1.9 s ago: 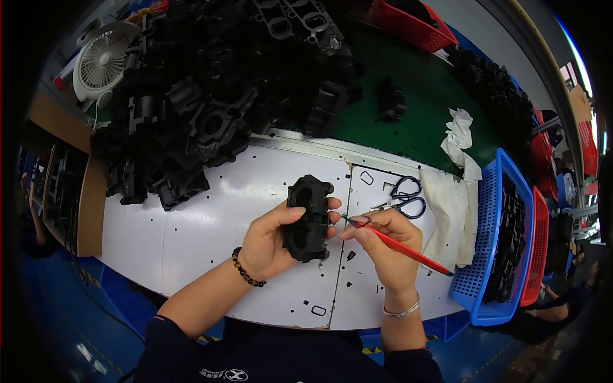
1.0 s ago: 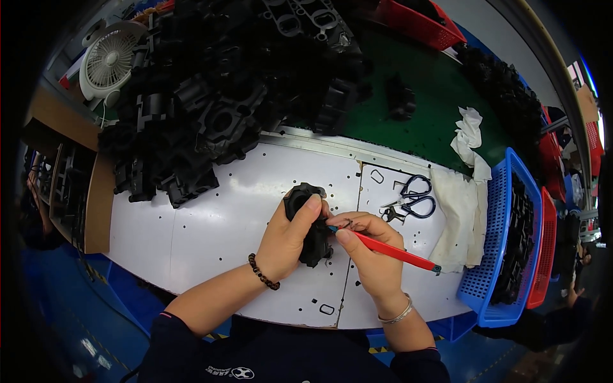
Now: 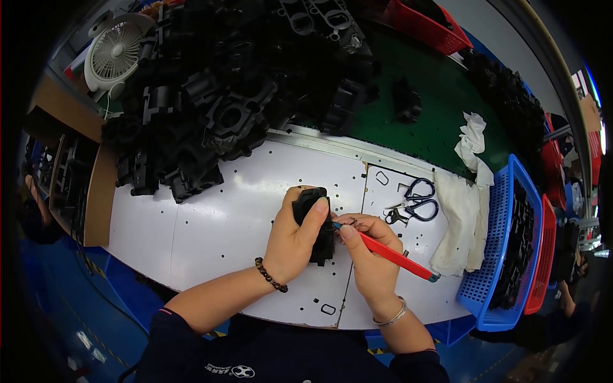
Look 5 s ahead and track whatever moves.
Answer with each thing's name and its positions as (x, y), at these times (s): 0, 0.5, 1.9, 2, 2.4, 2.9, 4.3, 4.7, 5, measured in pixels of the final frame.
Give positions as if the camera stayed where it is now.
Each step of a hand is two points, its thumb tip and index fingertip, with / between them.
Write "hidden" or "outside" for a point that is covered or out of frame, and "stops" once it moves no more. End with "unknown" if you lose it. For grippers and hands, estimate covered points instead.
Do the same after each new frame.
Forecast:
black molded part with two holes: (316, 226) (318, 227) (328, 241) (328, 241) (326, 235) (328, 235) (319, 224) (322, 226) (324, 227)
red craft knife: (387, 253) (388, 257) (404, 246) (404, 247) (406, 253) (399, 259) (413, 237) (396, 248) (397, 249)
left hand: (321, 202)/(320, 200) (324, 207)/(319, 196) (338, 212)/(348, 224) (339, 213)/(348, 223) (339, 214)/(341, 208) (344, 217)/(340, 205) (330, 199)/(331, 199) (326, 197)/(334, 199) (328, 202)/(333, 194)
right hand: (345, 228)/(342, 222) (343, 227)/(345, 223) (358, 255)/(366, 249) (358, 255)/(366, 250) (353, 256)/(361, 249) (350, 257)/(355, 250) (372, 219)/(378, 220) (350, 229)/(356, 236) (348, 229)/(353, 235)

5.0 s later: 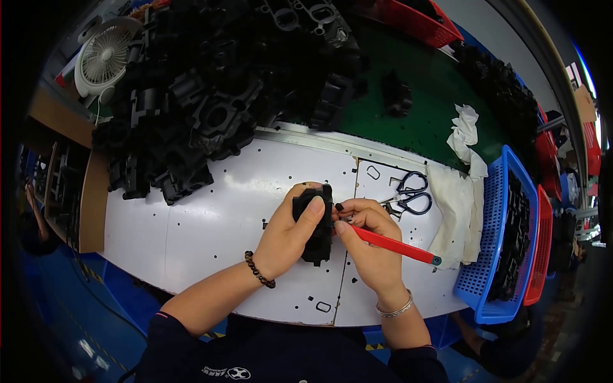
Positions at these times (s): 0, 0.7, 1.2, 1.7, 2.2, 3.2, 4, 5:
black molded part with two holes: (315, 224) (315, 226) (316, 232) (311, 223) (316, 225) (298, 210) (309, 201) (307, 199)
red craft knife: (390, 244) (401, 228) (379, 259) (364, 276) (390, 230) (368, 265) (417, 252) (394, 249)
left hand: (317, 198)/(323, 190) (302, 185)/(329, 204) (319, 210)/(327, 198) (286, 186)/(320, 197) (306, 204)/(322, 190) (261, 174)/(305, 183) (299, 188)/(310, 179) (307, 194)/(304, 177)
right hand: (339, 226)/(345, 231) (360, 224)/(363, 227) (335, 242)/(346, 238) (337, 242)/(345, 246) (336, 231)/(340, 237) (328, 247)/(332, 232) (372, 213)/(381, 225) (359, 221)/(362, 215)

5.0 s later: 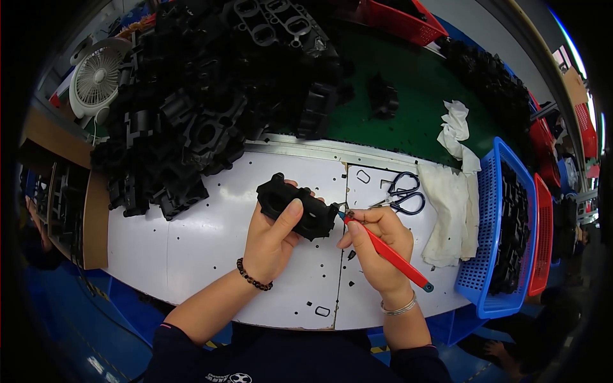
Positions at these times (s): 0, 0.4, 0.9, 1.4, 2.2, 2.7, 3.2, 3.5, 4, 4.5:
black molded part with two holes: (298, 207) (299, 210) (301, 212) (300, 216) (301, 213) (302, 216) (305, 218) (316, 211) (329, 207) (327, 208)
red craft knife: (386, 251) (395, 236) (398, 245) (386, 258) (408, 249) (371, 257) (387, 241) (373, 242) (404, 230) (413, 240)
left hand: (297, 202)/(294, 186) (292, 197)/(301, 188) (302, 203)/(306, 191) (309, 212)/(310, 201) (319, 224)/(300, 195) (320, 225)/(305, 201) (323, 235)/(305, 185) (317, 231)/(303, 182) (326, 231)/(308, 179) (326, 232)/(303, 180)
right hand: (350, 225)/(353, 219) (359, 220)/(357, 217) (349, 240)/(359, 228) (336, 250)/(344, 239) (378, 208)/(368, 196) (347, 233)/(347, 229) (354, 220)/(367, 205) (334, 244)/(346, 202) (389, 202)/(395, 183) (400, 196)/(387, 183)

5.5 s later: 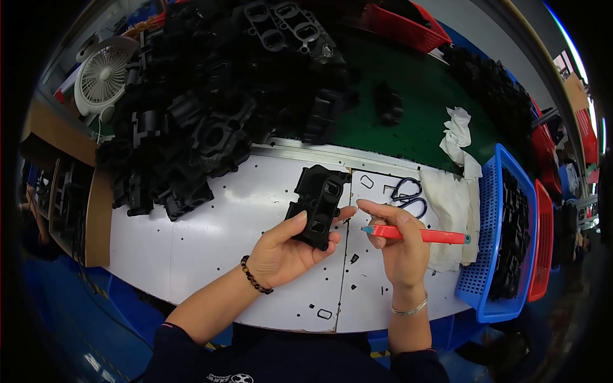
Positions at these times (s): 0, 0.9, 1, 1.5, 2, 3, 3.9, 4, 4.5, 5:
black molded part with two holes: (318, 205) (330, 221) (331, 222) (333, 224) (338, 217) (335, 215) (335, 221) (334, 221) (331, 226) (330, 230)
red craft knife: (417, 235) (407, 248) (407, 247) (406, 241) (418, 254) (407, 256) (408, 253) stops
left hand: (303, 210)/(334, 203) (318, 233)/(335, 215) (319, 235)/(335, 214) (327, 241)/(336, 214) (329, 237)/(338, 203) (328, 237)/(335, 201) (323, 238)/(330, 199) (321, 237)/(331, 202) (319, 232)/(335, 206) (321, 232)/(342, 210)
right hand: (404, 211)/(366, 202) (358, 235)/(365, 222) (357, 235)/(363, 224) (358, 232)/(361, 226) (398, 209)/(407, 211) (373, 222)/(383, 217) (363, 230)/(372, 223) (361, 230)/(369, 223) (361, 233)/(365, 227) (357, 233)/(360, 227)

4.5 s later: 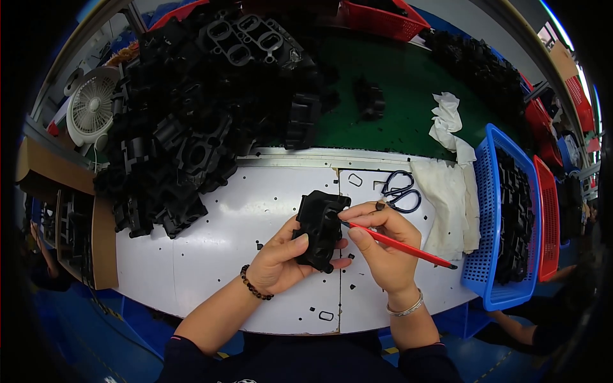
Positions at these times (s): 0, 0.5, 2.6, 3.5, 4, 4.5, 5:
black molded part with two holes: (320, 229) (318, 233) (329, 249) (307, 221) (303, 220) (305, 225) (309, 237)
red craft knife: (399, 245) (395, 244) (400, 233) (386, 244) (384, 247) (391, 268) (419, 228)
left hand: (307, 236)/(323, 208) (307, 236)/(330, 212) (329, 269)/(341, 223) (295, 230)/(316, 205) (294, 237)/(312, 200) (286, 236)/(316, 206) (278, 229)/(333, 215)
right hand: (349, 232)/(352, 226) (345, 233)/(347, 227) (362, 226)/(360, 223) (334, 253)/(337, 244) (332, 255)/(336, 248) (359, 225)/(367, 223) (390, 195)/(389, 183)

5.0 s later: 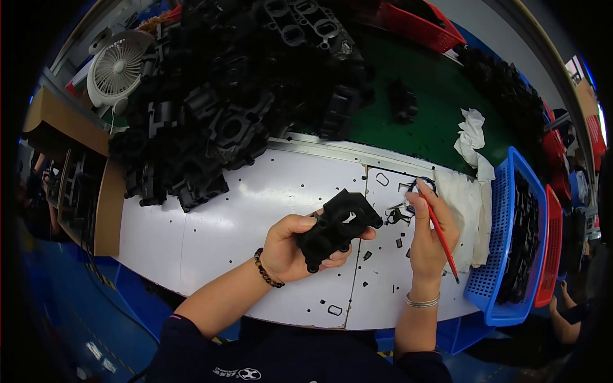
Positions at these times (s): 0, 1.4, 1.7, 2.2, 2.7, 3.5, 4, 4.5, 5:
black molded part with two holes: (337, 228) (341, 210) (338, 208) (339, 216) (344, 218) (348, 226) (346, 222) (351, 224) (363, 219)
red craft knife: (440, 235) (436, 233) (422, 238) (414, 243) (414, 244) (396, 225) (405, 231) (429, 248) (422, 238)
left hand: (308, 216)/(362, 210) (346, 232)/(337, 181) (337, 221)/(323, 177) (343, 229)/(322, 183) (345, 236)/(328, 189) (348, 243)/(334, 186) (346, 237)/(337, 184) (348, 240)/(340, 191) (325, 207)/(344, 194)
right hand: (417, 199)/(417, 187) (414, 207)/(403, 199) (388, 218)/(389, 211) (376, 222)/(377, 223) (373, 223)/(373, 223) (389, 221)/(386, 230) (407, 249)/(393, 258) (414, 203)/(399, 178) (396, 207)/(384, 191)

